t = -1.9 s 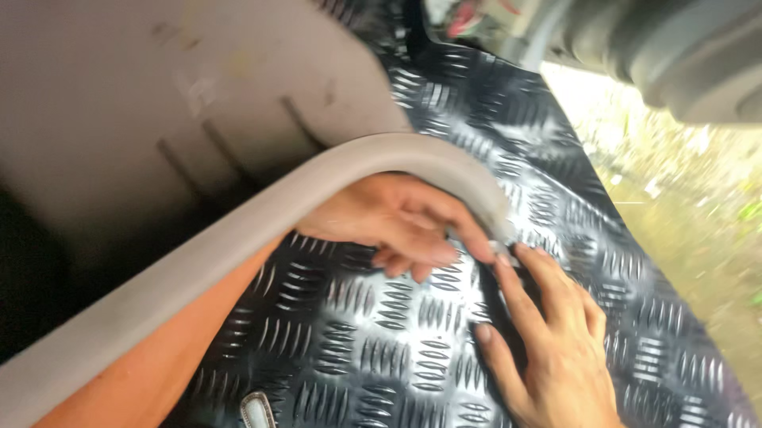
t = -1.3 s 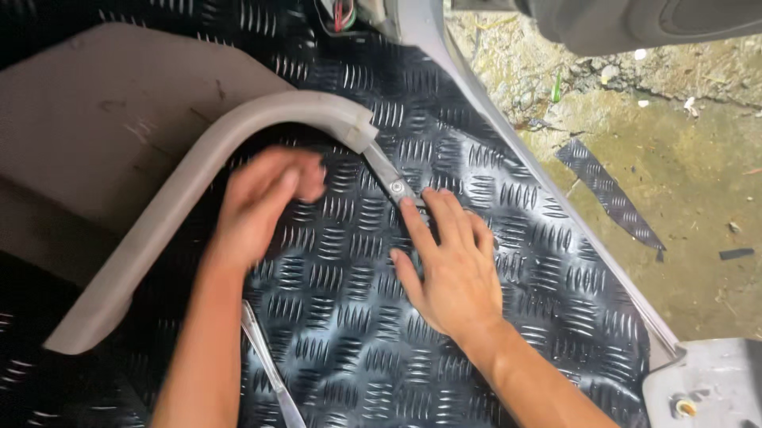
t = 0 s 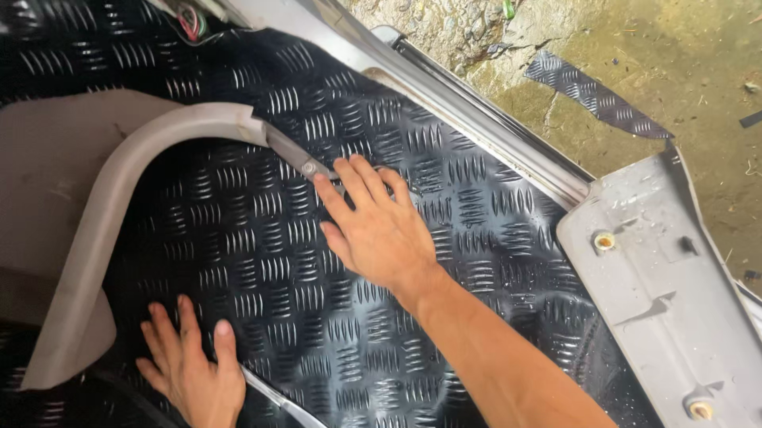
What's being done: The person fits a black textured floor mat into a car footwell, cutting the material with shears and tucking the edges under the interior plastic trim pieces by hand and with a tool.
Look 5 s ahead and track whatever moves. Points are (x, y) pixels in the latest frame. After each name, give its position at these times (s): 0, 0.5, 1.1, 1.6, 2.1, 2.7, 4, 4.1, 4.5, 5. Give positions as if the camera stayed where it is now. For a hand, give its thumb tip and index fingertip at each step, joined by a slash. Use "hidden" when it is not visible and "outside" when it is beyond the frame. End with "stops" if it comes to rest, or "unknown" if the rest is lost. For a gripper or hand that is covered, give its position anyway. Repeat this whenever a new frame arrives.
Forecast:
long gray sill trim with clips: (661, 303) (661, 303) (635, 326) (705, 376) outside outside stops
black textured floor mat: (345, 321) (345, 321) (345, 321) (345, 321) (345, 321) (345, 321) (380, 322) (372, 315) stops
left hand: (225, 321)/(183, 299) (235, 322)/(187, 299) (240, 320)/(196, 303) (249, 316)/(205, 298) (237, 325)/(185, 306) (245, 327)/(192, 308) outside outside outside outside/(155, 418)
right hand: (326, 229)/(321, 177) (347, 247)/(332, 217) (634, 243)/(643, 225) (745, 293)/(710, 264) outside/(608, 394) (499, 303)/(490, 293) (482, 293)/(471, 274) (467, 283)/(461, 264) (407, 389)/(369, 356) (445, 349)/(420, 310)

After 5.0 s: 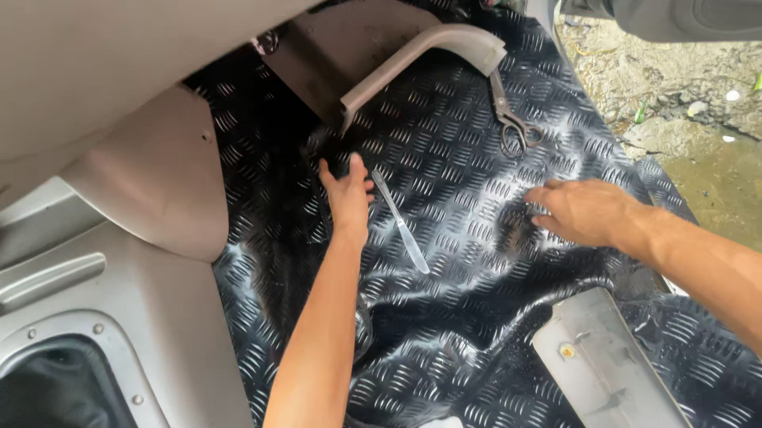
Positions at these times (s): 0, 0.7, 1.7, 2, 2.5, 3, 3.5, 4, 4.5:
metal shears: (502, 107) (505, 102) (426, 161) stops
curved gray kick panel: (375, 53) (376, 47) (426, 35) (438, 38) (503, 70) (599, 89) (595, 60) (563, 31) (529, 20)
left hand: (357, 158)/(321, 163) (359, 101)/(347, 109) (381, 26)/(365, 26) (432, 39)/(417, 36) (476, 55)/(465, 42) (410, 82)/(382, 42) (390, 114)/(364, 79) (373, 118)/(347, 82) (367, 135)/(342, 98)
right hand: (538, 222)/(531, 198) (494, 149)/(521, 119) (503, 113)/(544, 65) (492, 106)/(534, 40) (541, 133)/(593, 80) (596, 145)/(626, 90) (601, 119)/(617, 98) (560, 84)/(583, 53) (514, 63)/(566, 39)

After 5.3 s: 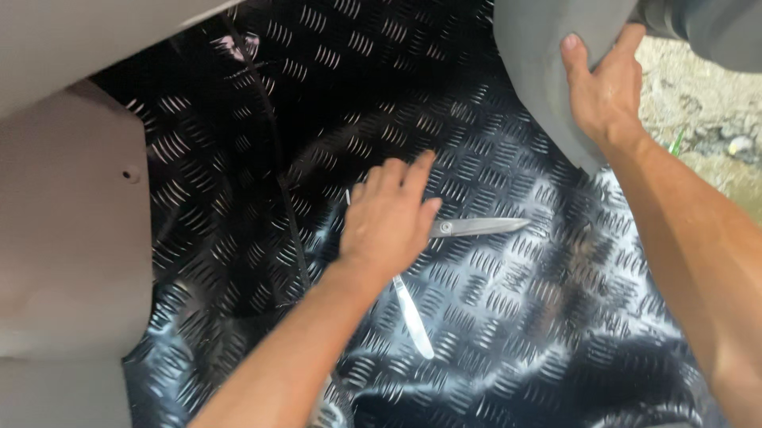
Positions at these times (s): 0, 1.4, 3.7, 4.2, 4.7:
metal shears: (450, 227) (474, 184) (462, 209) stops
curved gray kick panel: (554, 48) outside (544, 9) (550, 37) (545, 29)
black textured floor mat: (482, 273) (482, 273) (482, 273) (555, 252) (557, 251)
left hand: (436, 207)/(427, 154) (554, 222)/(554, 199) (543, 234)/(543, 198) (565, 224)/(558, 179) (581, 100)/(520, 52)
right hand: (571, 45)/(616, 31) outside outside (597, 127)/(604, 97) (621, 127)/(622, 111)

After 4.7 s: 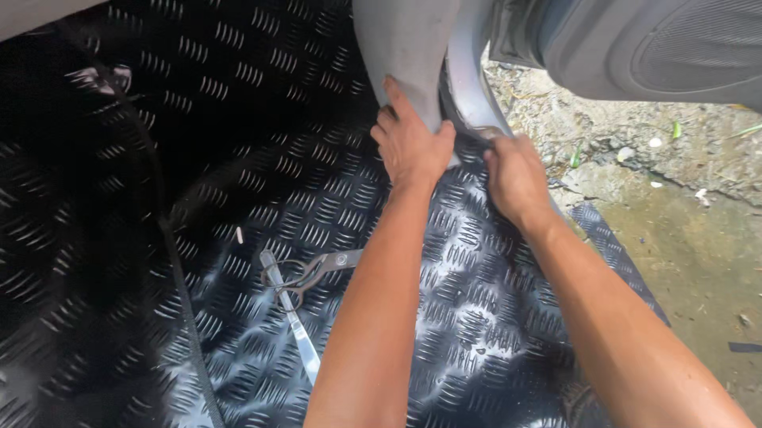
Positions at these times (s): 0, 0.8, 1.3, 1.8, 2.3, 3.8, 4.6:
metal shears: (333, 262) (333, 262) (355, 267) (492, 294) (713, 387) (661, 418) (621, 408)
curved gray kick panel: (405, 53) (406, 85) stops
black textured floor mat: (435, 285) (399, 292) (395, 301) (395, 301) (395, 301) (394, 279) (381, 278)
left hand: (446, 127)/(379, 79) (354, 185)/(342, 155) (359, 297)/(343, 256) (527, 317)/(516, 300) (697, 356)/(674, 308) (604, 315)/(610, 312) (586, 317)/(603, 324)
right hand: (486, 153)/(487, 136) (494, 140)/(501, 128) (547, 279)/(542, 247) (550, 413)/(535, 357) outside/(704, 392) outside outside

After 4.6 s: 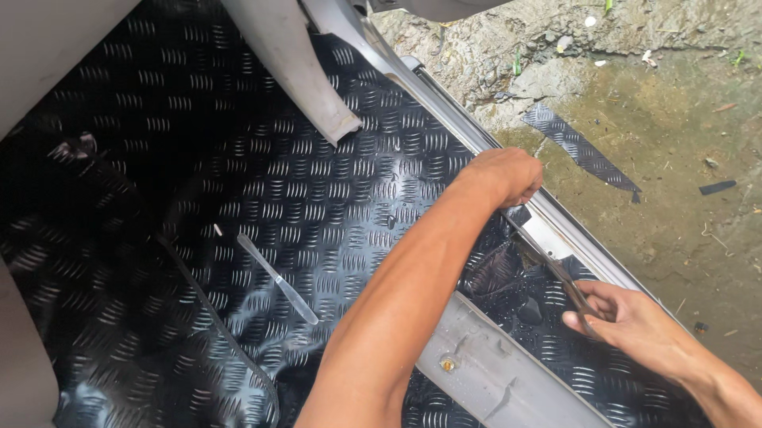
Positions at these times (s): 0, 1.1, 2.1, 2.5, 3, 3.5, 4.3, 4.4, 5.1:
metal shears: (555, 267) (525, 236) (438, 164) (404, 130) (385, 111) (374, 80) (362, 72) (363, 77) (375, 65)
black textured floor mat: (333, 232) (327, 237) (304, 241) (296, 239) (297, 242) (299, 237) (315, 243) (310, 244) (321, 230)
narrow black mat strip: hidden hidden (462, 145) (452, 126) (458, 123) (470, 106) (480, 118) (475, 118) (509, 123)
left hand: (500, 198)/(517, 200) (510, 192)/(516, 189) (505, 174)/(517, 157) (498, 169)/(518, 153) (523, 170)/(539, 157) (560, 169)/(572, 169) (577, 179)/(601, 176) (581, 173)/(610, 166) (635, 188)/(635, 186)
right hand: (561, 317)/(568, 300) (513, 259)/(530, 234) (442, 201)/(453, 186) (405, 170)/(431, 169) (383, 154)/(398, 146) (370, 125)/(386, 114) (362, 122)/(376, 105) (364, 121)/(378, 108) (376, 115)/(384, 101)

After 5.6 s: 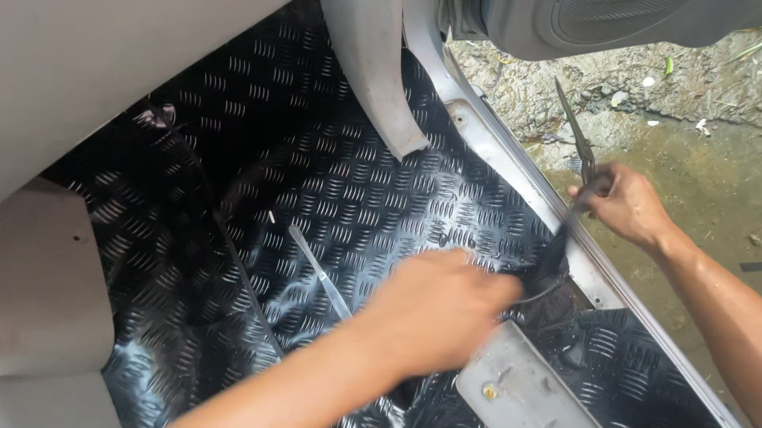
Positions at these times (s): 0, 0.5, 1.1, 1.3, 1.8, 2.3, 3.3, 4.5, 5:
metal shears: (583, 149) (473, 152) (472, 178) (519, 157) (522, 186) (479, 205) (458, 146) (446, 143) (447, 144)
black textured floor mat: (387, 238) (387, 238) (431, 239) (424, 225) (411, 235) (411, 235) (399, 230) (411, 227) (414, 229)
narrow black mat strip: (550, 264) (463, 277) (389, 288) stops
left hand: (489, 322)/(490, 305) (384, 270)/(387, 255) (439, 179)/(446, 153) (443, 175)/(450, 150) (442, 171)/(454, 141) (437, 139)/(455, 137) (433, 146)/(441, 131) (432, 151)/(431, 120) (430, 147)/(430, 123)
right hand: (581, 190)/(586, 176) (488, 197)/(501, 165) (487, 217)/(504, 189) (509, 189)/(535, 166) (521, 218)/(544, 175) (488, 236)/(506, 229) (459, 149)/(469, 150) (447, 148)/(464, 151) (447, 149)/(461, 150)

